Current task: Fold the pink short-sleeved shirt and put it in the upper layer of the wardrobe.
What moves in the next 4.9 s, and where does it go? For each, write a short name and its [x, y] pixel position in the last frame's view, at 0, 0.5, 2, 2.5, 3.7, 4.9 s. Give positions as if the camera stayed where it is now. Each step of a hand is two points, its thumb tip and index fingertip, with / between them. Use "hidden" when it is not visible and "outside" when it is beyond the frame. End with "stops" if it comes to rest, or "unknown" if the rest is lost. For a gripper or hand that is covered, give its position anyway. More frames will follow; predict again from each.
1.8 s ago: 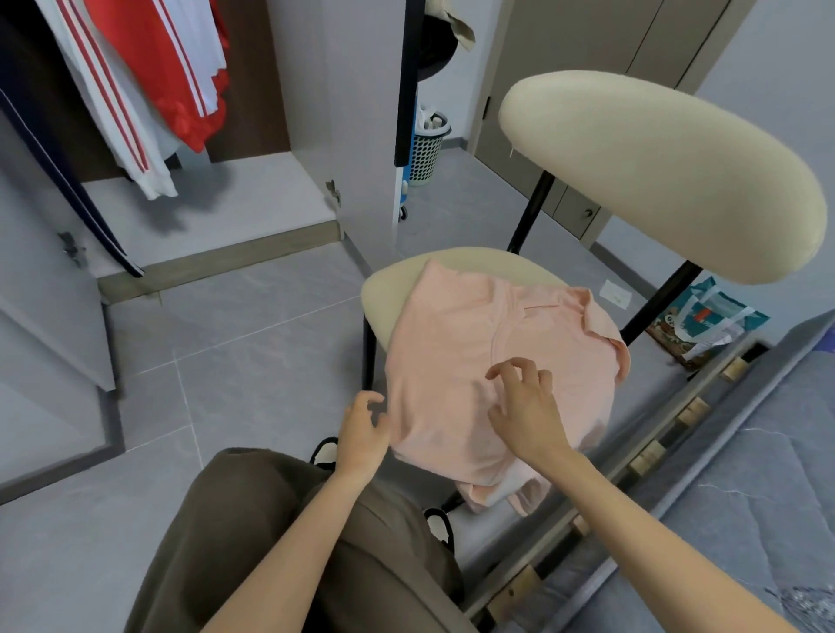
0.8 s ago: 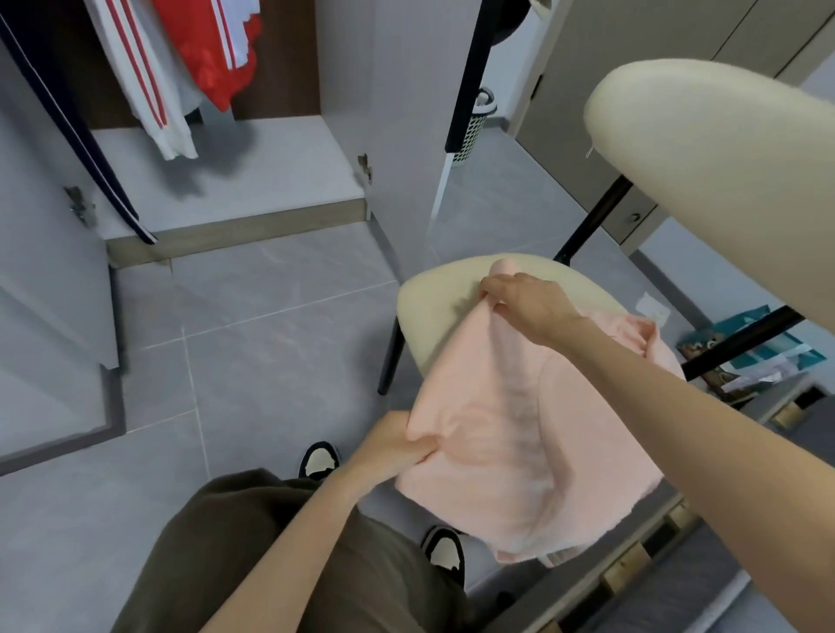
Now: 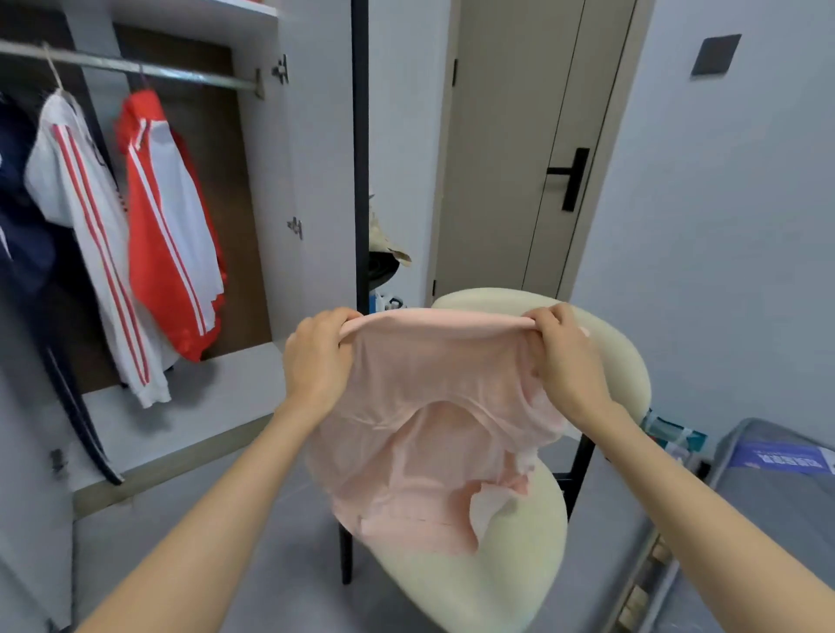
pink short-sleeved shirt: [437, 418] [489, 472] [456, 486] [455, 490] [465, 504] [472, 501]
left hand: [340, 334]/[361, 320] [357, 301]/[365, 288] [384, 490]/[393, 488] [450, 522]/[446, 488] [399, 511]/[396, 496] [360, 439]/[363, 445]
right hand: [541, 337]/[524, 327] [627, 317]/[608, 321] [525, 522]/[515, 517] [536, 525]/[552, 504] [477, 548]/[482, 540] [413, 495]/[411, 470]

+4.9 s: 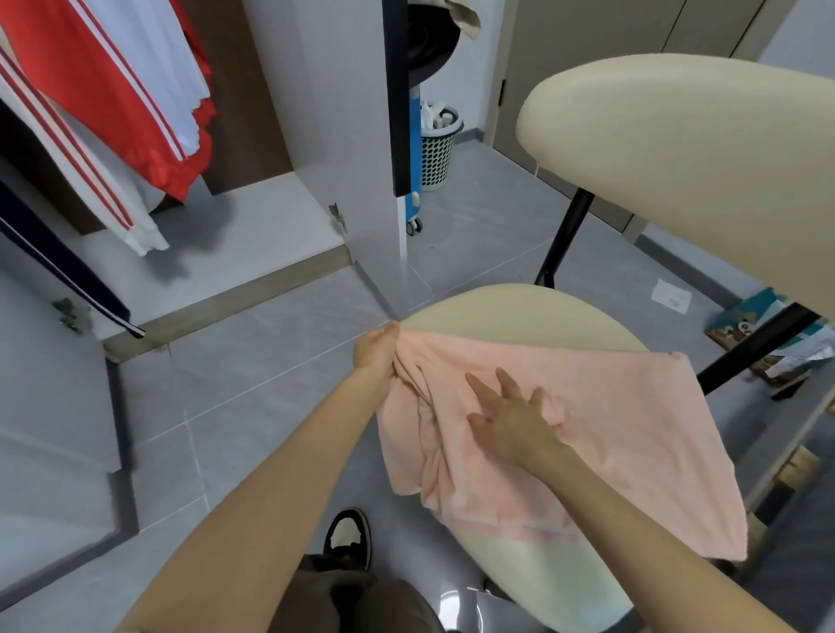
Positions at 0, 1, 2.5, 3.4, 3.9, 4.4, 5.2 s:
pink short-sleeved shirt: [561, 431] [547, 437] [538, 462] [567, 513] [760, 180] [603, 559] [599, 497]
left hand: [396, 327]/[401, 338] [498, 415]/[500, 379] [504, 356]/[457, 326] [501, 375]/[498, 364] [552, 113]/[560, 106] [491, 549]/[487, 541] [511, 388]/[502, 390]
right hand: [472, 411]/[469, 372] [561, 539]/[552, 470] [608, 388]/[649, 377] [683, 437]/[682, 402] outside outside [725, 475]/[752, 456]

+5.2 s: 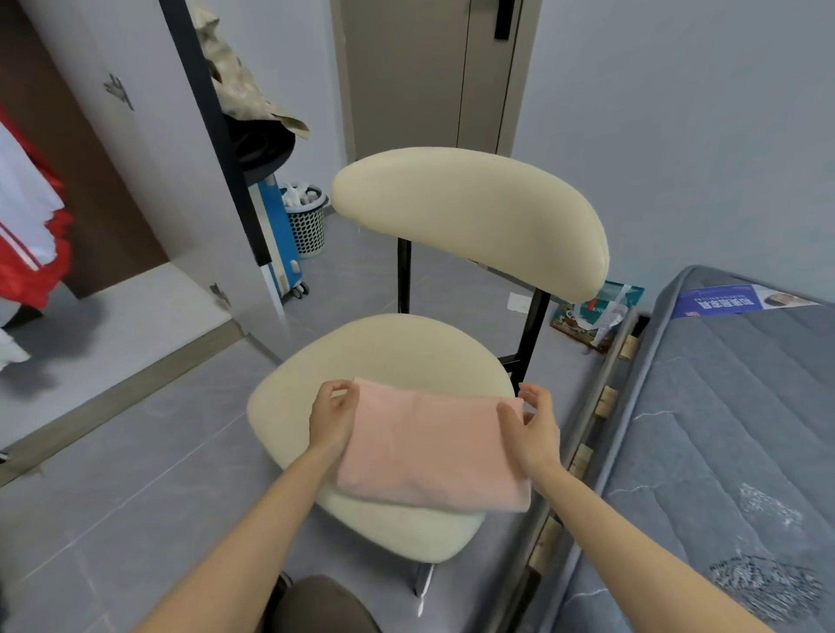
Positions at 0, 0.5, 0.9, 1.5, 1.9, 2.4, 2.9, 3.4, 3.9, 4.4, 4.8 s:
pink short-sleeved shirt: [433, 446] [438, 440] [435, 449] [379, 412] [193, 303] outside hidden hidden hidden outside outside
left hand: [357, 386]/[353, 390] [371, 404]/[363, 413] [409, 426]/[350, 415] [321, 380]/[316, 383] [102, 272]/[103, 278] outside unknown
right hand: [503, 403]/[520, 386] [508, 416]/[508, 415] [465, 437]/[510, 447] [425, 382]/[447, 394] [255, 258]/[287, 268] outside outside unknown

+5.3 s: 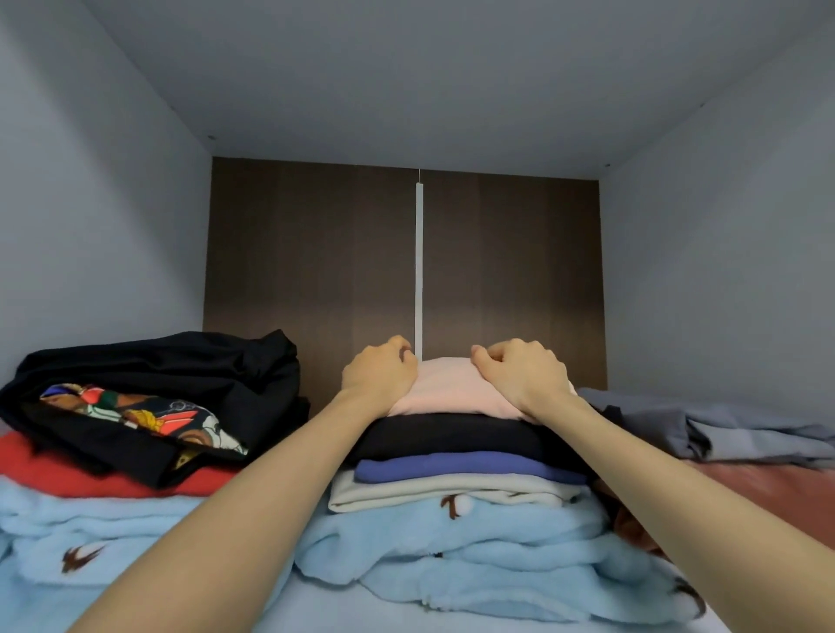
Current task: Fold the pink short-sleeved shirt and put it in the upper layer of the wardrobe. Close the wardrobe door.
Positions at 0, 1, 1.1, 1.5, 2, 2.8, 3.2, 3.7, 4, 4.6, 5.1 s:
pink short-sleeved shirt: [450, 388] [573, 483] stops
left hand: [404, 348]/[406, 343] outside/[540, 506] unknown
right hand: [476, 344]/[479, 374] outside/[796, 591] outside unknown

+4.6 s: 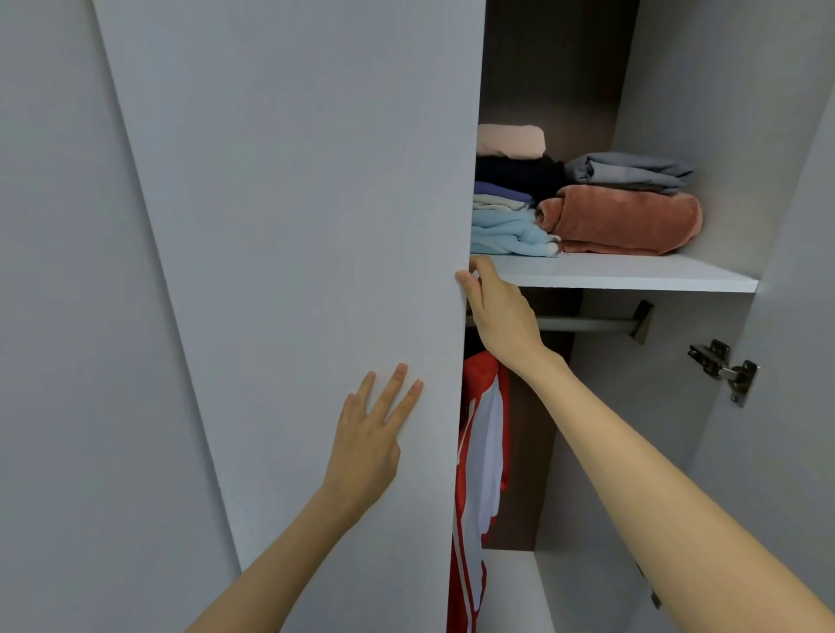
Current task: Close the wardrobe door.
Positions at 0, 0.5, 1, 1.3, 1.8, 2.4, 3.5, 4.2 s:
plain white wardrobe door: [320, 307] [321, 298] [428, 536] stops
white wardrobe door with black handle: [789, 418] [789, 418] [789, 418] [789, 418] [789, 418] outside [632, 324] [629, 302]
left hand: [388, 432]/[414, 376] [391, 417]/[414, 364] [445, 436]/[441, 379] [608, 583]/[598, 491] outside outside [499, 445]/[441, 369] [478, 400]/[443, 331]
right hand: [463, 272]/[463, 274] [461, 262]/[462, 260] [531, 320]/[522, 297] [792, 488]/[751, 445] unknown

